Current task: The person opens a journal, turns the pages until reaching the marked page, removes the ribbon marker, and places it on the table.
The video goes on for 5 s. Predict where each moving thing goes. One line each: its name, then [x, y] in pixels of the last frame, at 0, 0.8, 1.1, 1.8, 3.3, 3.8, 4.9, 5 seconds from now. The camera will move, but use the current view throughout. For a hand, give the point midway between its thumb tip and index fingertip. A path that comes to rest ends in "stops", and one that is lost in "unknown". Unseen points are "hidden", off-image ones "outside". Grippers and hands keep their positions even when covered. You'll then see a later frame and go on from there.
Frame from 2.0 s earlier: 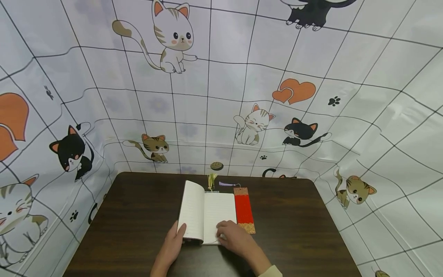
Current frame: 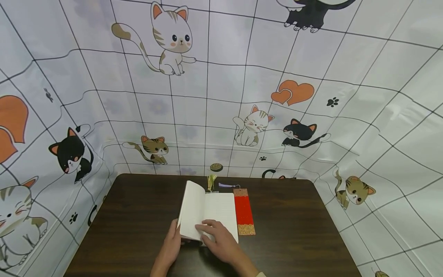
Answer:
right hand: [196, 230] [205, 231] [211, 232] [213, 238] [199, 225] [193, 231] [204, 232] [205, 233]

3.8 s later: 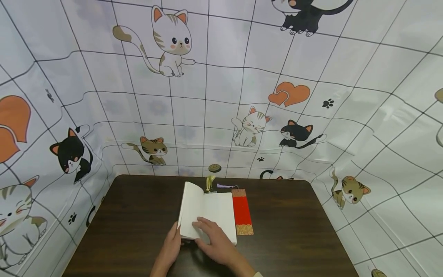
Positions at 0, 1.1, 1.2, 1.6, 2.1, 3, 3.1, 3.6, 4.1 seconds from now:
right hand: [192, 231] [203, 232] [203, 233] [208, 234] [210, 237] [211, 241] [211, 240] [211, 240] [216, 242]

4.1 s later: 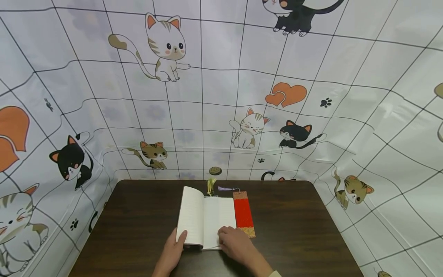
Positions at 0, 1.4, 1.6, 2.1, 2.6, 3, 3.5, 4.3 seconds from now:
right hand: [217, 245] [200, 231] [196, 235] [192, 239] [196, 236] [214, 227] [216, 234] [216, 226]

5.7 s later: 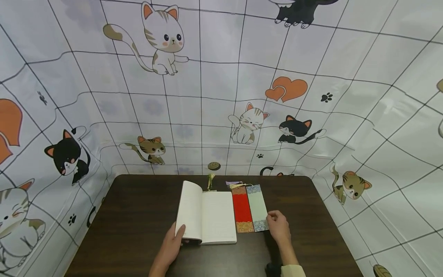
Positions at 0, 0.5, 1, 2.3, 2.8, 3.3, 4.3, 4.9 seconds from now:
right hand: [266, 214] [269, 214] [265, 214] [208, 232] [209, 237] [211, 236] [224, 214] [199, 220]

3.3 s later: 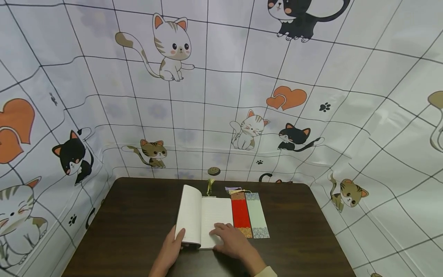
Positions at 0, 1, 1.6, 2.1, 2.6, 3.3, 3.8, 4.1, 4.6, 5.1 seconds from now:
right hand: [210, 240] [224, 218] [199, 223] [191, 233] [198, 233] [210, 237] [212, 240] [216, 243] [220, 235] [218, 214]

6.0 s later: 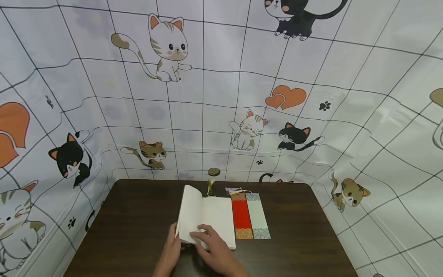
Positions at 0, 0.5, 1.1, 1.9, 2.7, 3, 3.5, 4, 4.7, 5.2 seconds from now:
right hand: [190, 237] [192, 236] [205, 238] [210, 240] [225, 217] [214, 221] [200, 231] [192, 234] [192, 233] [202, 234]

